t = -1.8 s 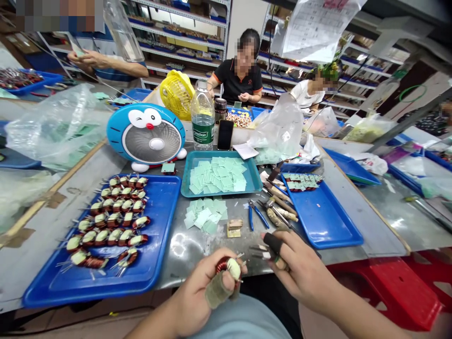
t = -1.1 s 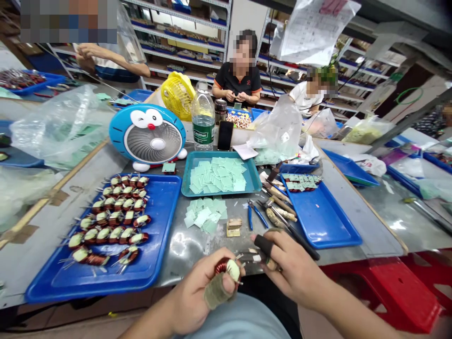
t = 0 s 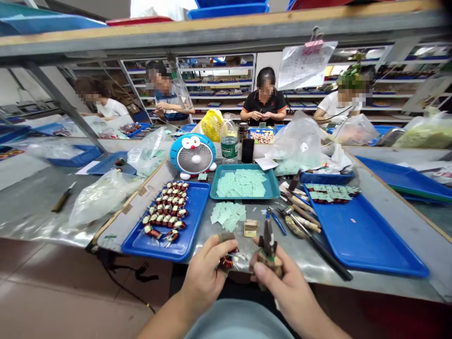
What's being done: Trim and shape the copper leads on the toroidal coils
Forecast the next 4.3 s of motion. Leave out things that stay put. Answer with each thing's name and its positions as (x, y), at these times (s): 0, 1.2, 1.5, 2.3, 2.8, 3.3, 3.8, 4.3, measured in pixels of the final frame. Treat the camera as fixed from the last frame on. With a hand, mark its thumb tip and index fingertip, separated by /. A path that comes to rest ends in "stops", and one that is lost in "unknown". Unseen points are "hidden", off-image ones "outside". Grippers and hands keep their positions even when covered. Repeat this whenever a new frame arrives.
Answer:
copper-wound toroidal coil: (227, 261) (228, 242) (235, 233) (227, 225) (217, 229) (225, 237) stops
pliers with taped handles: (269, 253) (259, 244) (264, 238) (259, 229) (254, 226) (260, 232) (264, 232) (264, 231)
left hand: (222, 260)/(236, 246) (231, 247)/(239, 245) (233, 232)/(241, 243) (222, 222)/(238, 228) (212, 221)/(227, 233) (222, 228)/(234, 236) (224, 227)/(237, 238) (224, 226)/(238, 238)
right hand: (257, 266)/(254, 243) (262, 248)/(258, 247) (272, 239)/(269, 243) (270, 228)/(262, 230) (261, 230)/(248, 217) (265, 227)/(255, 223) (270, 229)/(267, 230) (269, 228)/(262, 223)

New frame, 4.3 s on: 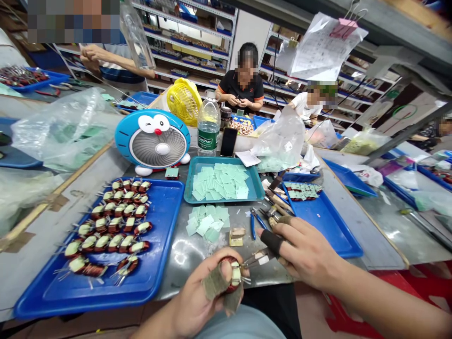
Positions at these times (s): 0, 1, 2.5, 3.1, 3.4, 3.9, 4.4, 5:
copper-wound toroidal coil: (232, 273) (230, 269) (229, 279) (230, 272) (234, 271) (233, 278) (223, 263) (244, 267)
pliers with taped handles: (270, 253) (263, 257) (269, 258) (271, 253) (271, 260) (270, 263) (268, 260) (273, 261)
left hand: (229, 265)/(242, 270) (226, 263)/(242, 271) (223, 269)/(242, 272) (226, 269)/(242, 264) (239, 286)/(240, 261) (243, 292)/(244, 267) (228, 275)/(228, 255) (238, 261)/(251, 259)
right hand: (276, 249)/(266, 242) (271, 254)/(259, 249) (277, 256)/(262, 245) (279, 255)/(269, 249) (281, 266)/(277, 270) (284, 263)/(279, 267) (274, 265)/(265, 258) (280, 265)/(267, 256)

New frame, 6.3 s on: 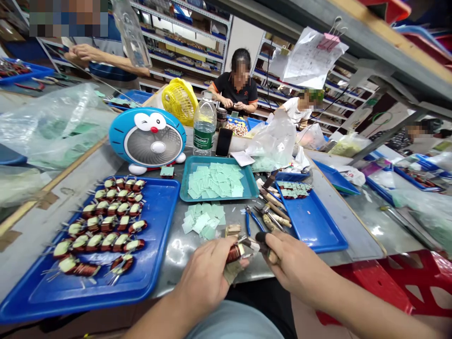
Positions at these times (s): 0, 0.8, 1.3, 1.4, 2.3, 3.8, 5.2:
copper-wound toroidal coil: (236, 251) (237, 264) (239, 274) (239, 277) (187, 256) (234, 244) (262, 262)
pliers with taped handles: (264, 250) (270, 257) (276, 263) (272, 260) (234, 215) (266, 236) (295, 262)
small green square base plate: hidden hidden hidden hidden hidden (252, 242) (272, 262)
left hand: (242, 263)/(240, 243) (235, 264)/(248, 274) (241, 273)/(251, 284) (240, 275)/(251, 287) (194, 265)/(195, 248) (231, 245)/(241, 232) (264, 275)/(268, 254)
right hand: (278, 257)/(270, 259) (277, 257)/(265, 253) (275, 262)/(259, 244) (274, 261)/(258, 243) (231, 223)/(235, 221) (259, 243)/(250, 233) (277, 271)/(271, 251)

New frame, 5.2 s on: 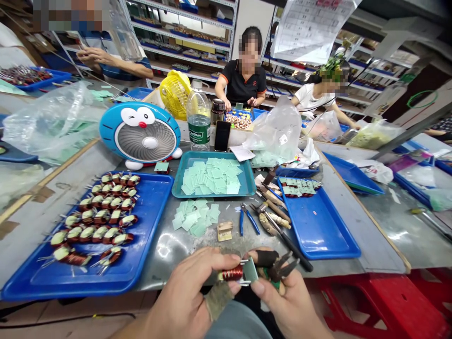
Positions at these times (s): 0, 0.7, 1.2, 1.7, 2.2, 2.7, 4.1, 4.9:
pliers with taped handles: (276, 274) (278, 272) (274, 273) (276, 280) (276, 283) (279, 287) (266, 277) (266, 282)
left hand: (233, 288)/(239, 266) (238, 302)/(244, 280) (235, 293)/(248, 274) (237, 299)/(249, 280) (241, 308)/(251, 284) (242, 295)/(251, 274) (235, 292)/(248, 271) (238, 301)/(252, 278)
right hand: (253, 284)/(251, 259) (256, 280)/(255, 258) (255, 283)/(247, 258) (257, 293)/(249, 265) (253, 292)/(251, 263) (256, 287)/(256, 259) (252, 278)/(248, 252) (253, 283)/(246, 260)

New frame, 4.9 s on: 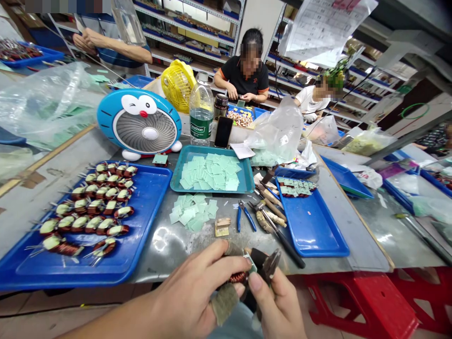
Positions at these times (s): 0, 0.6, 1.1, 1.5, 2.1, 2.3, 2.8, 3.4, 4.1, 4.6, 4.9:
copper-wound toroidal coil: (238, 273) (230, 277) (228, 282) (226, 284) (225, 284) (225, 281) (224, 281) (227, 285) (233, 286) (230, 295) (233, 286)
pliers with taped handles: (266, 276) (262, 279) (262, 283) (261, 280) (258, 281) (259, 281) (258, 281) (265, 283) (269, 290) (266, 298) (270, 301)
small green square base plate: (250, 266) (244, 273) (243, 281) (241, 282) (241, 280) (241, 278) (241, 276) (245, 280) (248, 284) (246, 292) (249, 289)
left hand: (238, 293)/(252, 272) (232, 297)/(247, 276) (228, 307)/(242, 289) (227, 312)/(242, 289) (227, 312)/(243, 290) (228, 310)/(243, 288) (227, 310)/(240, 290) (229, 311)/(239, 284) (231, 307)/(248, 281) (234, 318)/(248, 296) (232, 280)/(234, 270)
right hand: (253, 277)/(246, 255) (245, 289)/(240, 261) (249, 298)/(240, 266) (246, 300)/(237, 263) (246, 294)/(236, 261) (246, 296)/(239, 261) (243, 293)/(241, 260) (243, 302)/(242, 266) (242, 303)/(248, 269) (241, 311)/(246, 275) (247, 303)/(251, 270)

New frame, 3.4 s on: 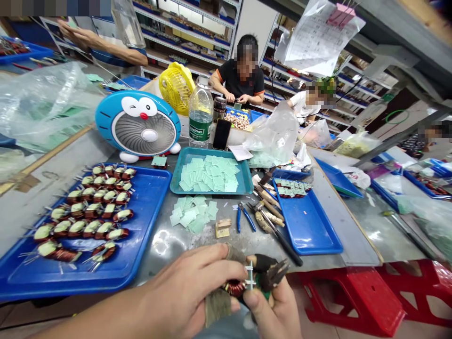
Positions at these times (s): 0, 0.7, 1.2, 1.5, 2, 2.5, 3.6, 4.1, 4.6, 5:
copper-wound toroidal coil: (235, 282) (241, 283) (238, 292) (240, 283) (230, 274) (228, 264) (227, 264) (224, 255) (209, 235) (211, 242)
pliers with taped handles: (269, 280) (273, 286) (270, 294) (275, 295) (262, 285) (258, 276) (254, 264) (251, 259) (248, 267) (230, 259)
small green square base plate: (251, 277) (254, 281) (251, 289) (256, 286) (244, 280) (239, 269) (236, 261) (234, 257) (218, 231) (219, 240)
left hand: (239, 306)/(247, 281) (239, 303)/(255, 277) (244, 313)/(254, 292) (240, 276)/(239, 268) (239, 269)/(231, 289) (238, 258)/(231, 280) (232, 247)/(229, 273) (230, 251)/(227, 269) (207, 227)/(212, 245) (217, 240)/(222, 240)
right hand: (249, 298)/(246, 264) (248, 300)/(251, 267) (247, 308)/(250, 273) (253, 299)/(256, 267) (238, 295)/(238, 271) (238, 279)/(238, 260) (234, 273)/(234, 250) (235, 276)/(235, 246) (238, 288)/(230, 270) (222, 276)/(221, 266)

